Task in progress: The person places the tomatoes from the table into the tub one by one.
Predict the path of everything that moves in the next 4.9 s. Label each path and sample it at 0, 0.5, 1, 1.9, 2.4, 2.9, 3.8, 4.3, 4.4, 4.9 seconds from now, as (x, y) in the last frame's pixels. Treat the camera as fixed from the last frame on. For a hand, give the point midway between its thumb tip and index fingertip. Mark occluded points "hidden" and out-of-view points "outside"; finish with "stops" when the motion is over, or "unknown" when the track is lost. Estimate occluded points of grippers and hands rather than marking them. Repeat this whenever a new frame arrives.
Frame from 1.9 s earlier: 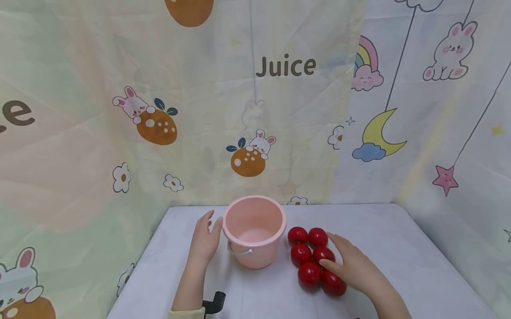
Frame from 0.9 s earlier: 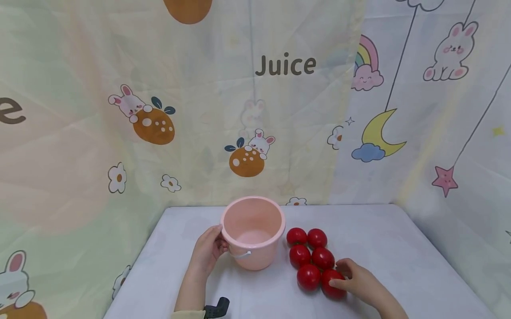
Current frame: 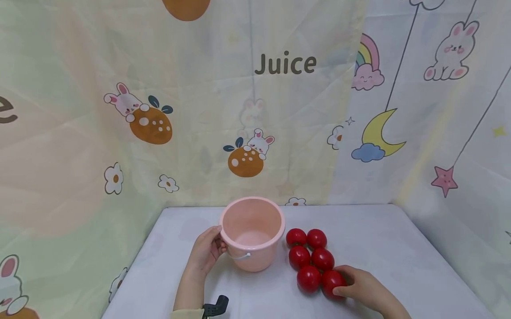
red tomato: (333, 284) (341, 271) (317, 225) (248, 198) (240, 220) (243, 230) (250, 239) stops
right hand: (334, 285) (344, 272) (321, 225) (251, 197) (241, 217) (243, 229) (241, 221) (261, 193) (275, 192) (325, 233)

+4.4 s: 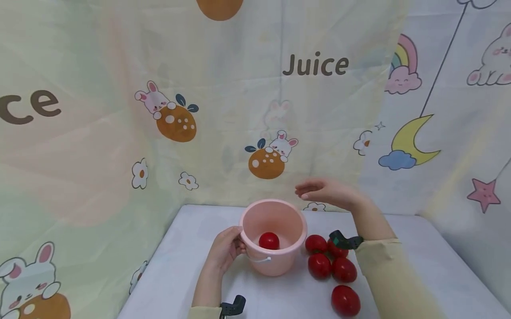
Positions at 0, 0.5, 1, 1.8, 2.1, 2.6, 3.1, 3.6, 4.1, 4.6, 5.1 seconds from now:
red tomato: (344, 270) (344, 270) (344, 270) (344, 269) (344, 270) (349, 269) (355, 255) (352, 236) (337, 214) (310, 195) (277, 201)
right hand: (299, 196) (350, 242) (351, 267) (349, 270) (349, 270) (354, 268) (360, 256) (357, 235) (343, 213) (315, 194) (279, 200)

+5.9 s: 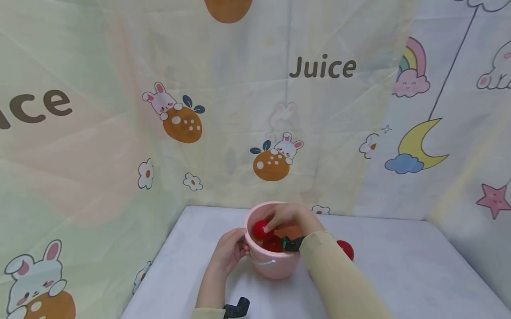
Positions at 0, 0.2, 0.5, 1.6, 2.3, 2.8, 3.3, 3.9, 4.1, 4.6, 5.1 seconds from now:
red tomato: (261, 230) (263, 233) (263, 233) (273, 242) stops
red tomato: (351, 306) (351, 306) (351, 306) (351, 306) (351, 306) (351, 306) (351, 306) (351, 306) (351, 306) (351, 303) (351, 289)
right hand: (264, 229) (265, 232) (266, 232) (264, 226) (305, 202) (351, 265) (351, 296) (353, 304) (354, 304) (353, 303) (352, 285)

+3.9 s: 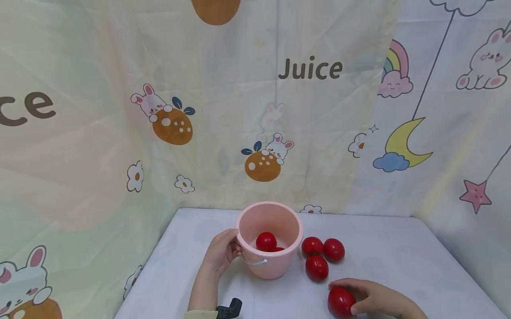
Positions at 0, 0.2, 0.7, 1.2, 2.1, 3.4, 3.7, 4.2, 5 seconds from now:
red tomato: (342, 302) (342, 302) (342, 300) (342, 286) (316, 217) (255, 226) (256, 232) hidden hidden
right hand: (344, 301) (345, 301) (344, 299) (343, 282) (319, 216) (256, 224) (257, 232) (256, 232) (267, 203)

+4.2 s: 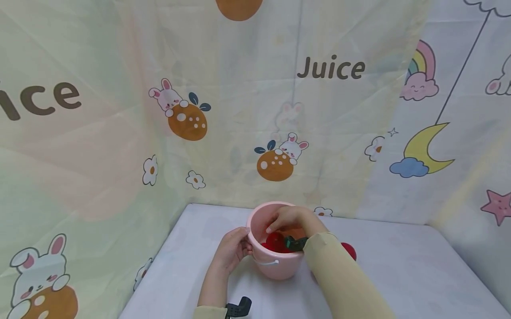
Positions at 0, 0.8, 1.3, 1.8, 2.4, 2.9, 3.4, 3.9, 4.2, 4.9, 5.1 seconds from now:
red tomato: (349, 252) (349, 252) (349, 252) (349, 252) (347, 253) (347, 254) (346, 253) (349, 248) (349, 236) (327, 206) (318, 206)
right hand: (267, 232) (281, 204) (339, 217) (354, 237) (348, 251) (347, 252) (347, 252) (352, 246) (353, 234) (331, 204) (322, 204)

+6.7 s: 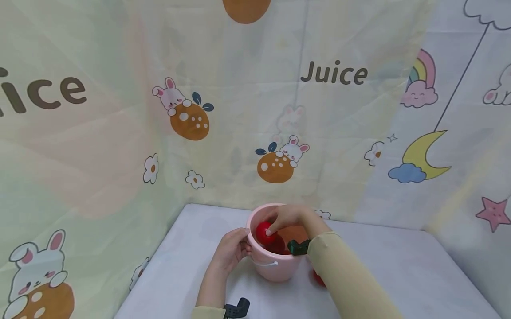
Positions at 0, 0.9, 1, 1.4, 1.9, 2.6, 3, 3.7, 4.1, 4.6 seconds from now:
red tomato: (318, 277) (318, 277) (318, 277) (318, 277) (318, 277) (318, 277) (326, 272) (328, 273) (328, 273) (334, 251)
right hand: (265, 232) (265, 232) (266, 228) (279, 201) (333, 232) (334, 267) (332, 269) (330, 272) (331, 272) (339, 249)

